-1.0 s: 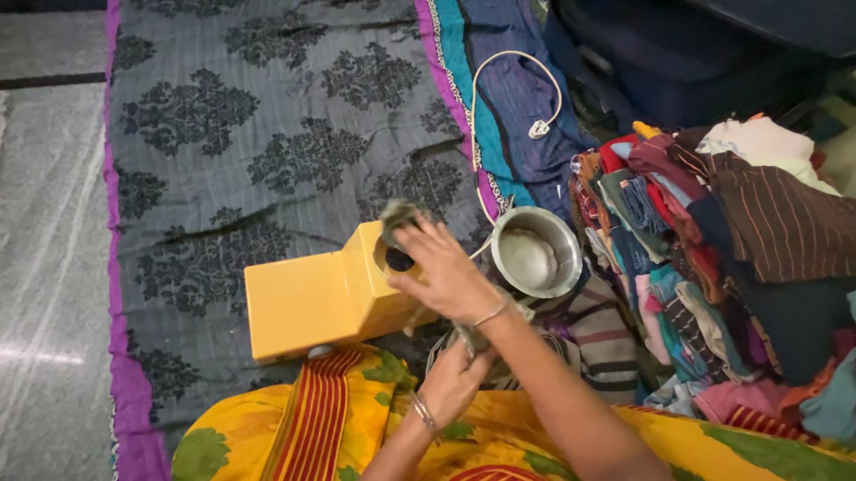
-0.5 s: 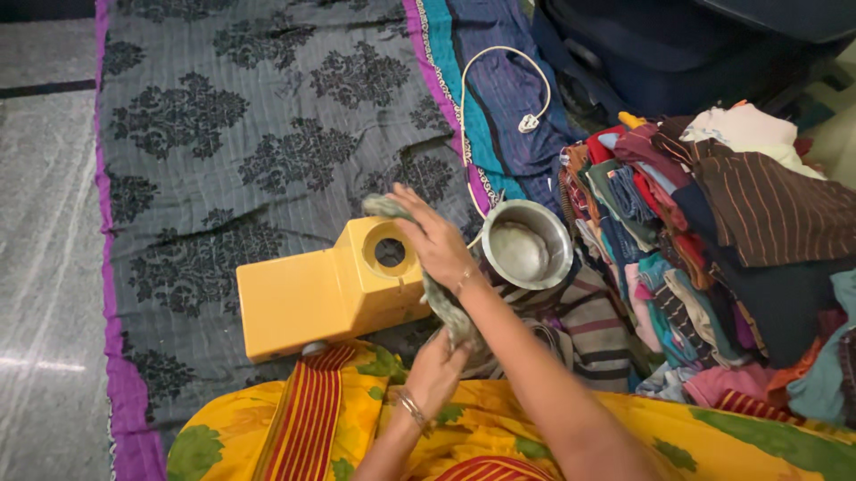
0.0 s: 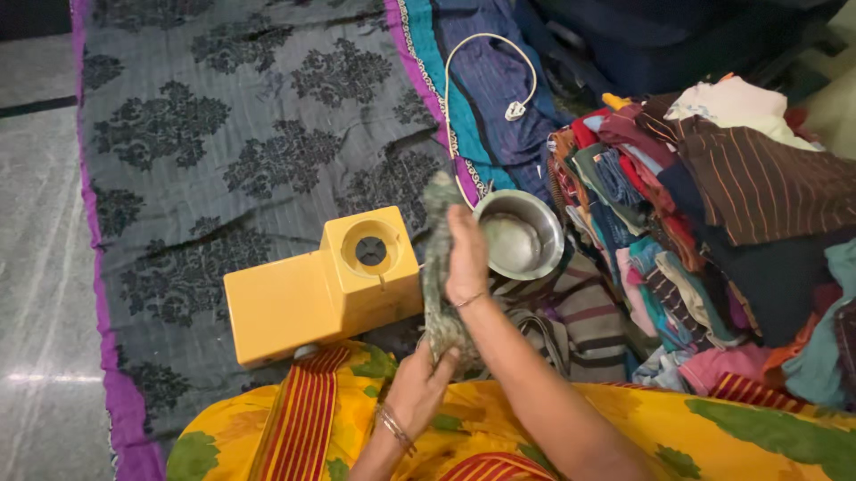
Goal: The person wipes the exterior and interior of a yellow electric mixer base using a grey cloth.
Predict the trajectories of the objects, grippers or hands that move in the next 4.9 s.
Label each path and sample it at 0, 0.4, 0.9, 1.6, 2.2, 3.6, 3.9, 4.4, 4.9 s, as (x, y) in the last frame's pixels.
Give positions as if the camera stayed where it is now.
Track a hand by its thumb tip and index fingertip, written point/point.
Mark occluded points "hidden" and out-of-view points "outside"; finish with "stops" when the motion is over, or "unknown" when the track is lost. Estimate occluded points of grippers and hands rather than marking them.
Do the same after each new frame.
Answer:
grey cleaning cloth: (439, 274) (416, 322) (424, 305) (416, 288) (428, 329) (443, 205) (388, 92) (382, 232) (371, 252)
left hand: (452, 353)/(448, 340) (441, 391)/(431, 382) (453, 373)/(442, 364) (440, 356)/(436, 341) (457, 385)/(447, 369) (350, 256)/(303, 235) (352, 271)/(308, 240) (378, 332)/(326, 295) (386, 347)/(334, 310)
right hand: (456, 214)/(446, 202) (413, 281)/(408, 263) (408, 229)/(399, 218) (394, 193)/(386, 192) (429, 272)/(431, 264) (485, 140)/(460, 126) (426, 76)/(407, 55) (421, 278)/(385, 272) (362, 256)/(350, 232)

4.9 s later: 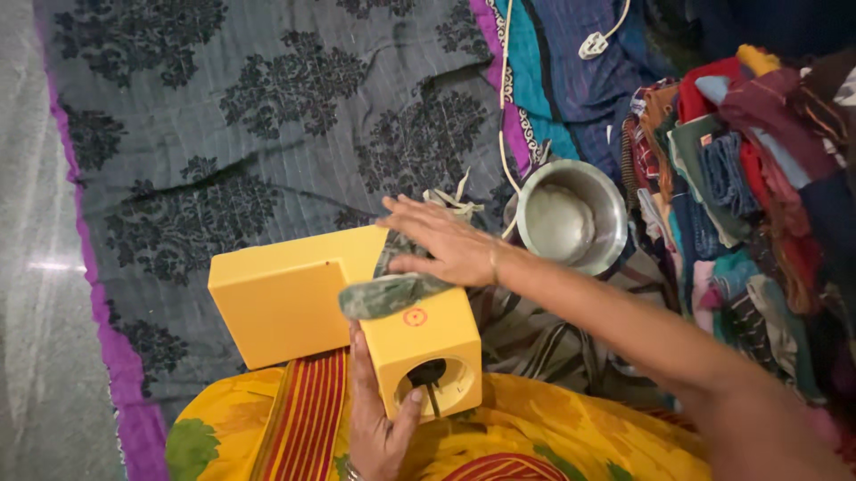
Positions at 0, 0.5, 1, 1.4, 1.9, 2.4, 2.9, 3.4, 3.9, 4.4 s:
grey cleaning cloth: (408, 261) (410, 263) (403, 279) (389, 250) (401, 288) (379, 236) (279, 244) (398, 312) (407, 209) (428, 255)
left hand: (414, 390)/(355, 337) (425, 407)/(370, 354) (419, 405)/(361, 346) (424, 403)/(366, 346) (424, 407)/(363, 349) (425, 393)/(364, 337) (419, 383)/(358, 327) (414, 396)/(354, 338) (406, 371)/(346, 315) (390, 301)/(338, 256)
right hand: (395, 270)/(383, 227) (421, 370)/(369, 325) (446, 359)/(401, 330) (378, 313)/(341, 290) (446, 372)/(420, 365) (356, 283)/(341, 250) (301, 268)/(284, 241) (454, 398)/(406, 354) (416, 223)/(413, 218) (457, 262)/(443, 260)

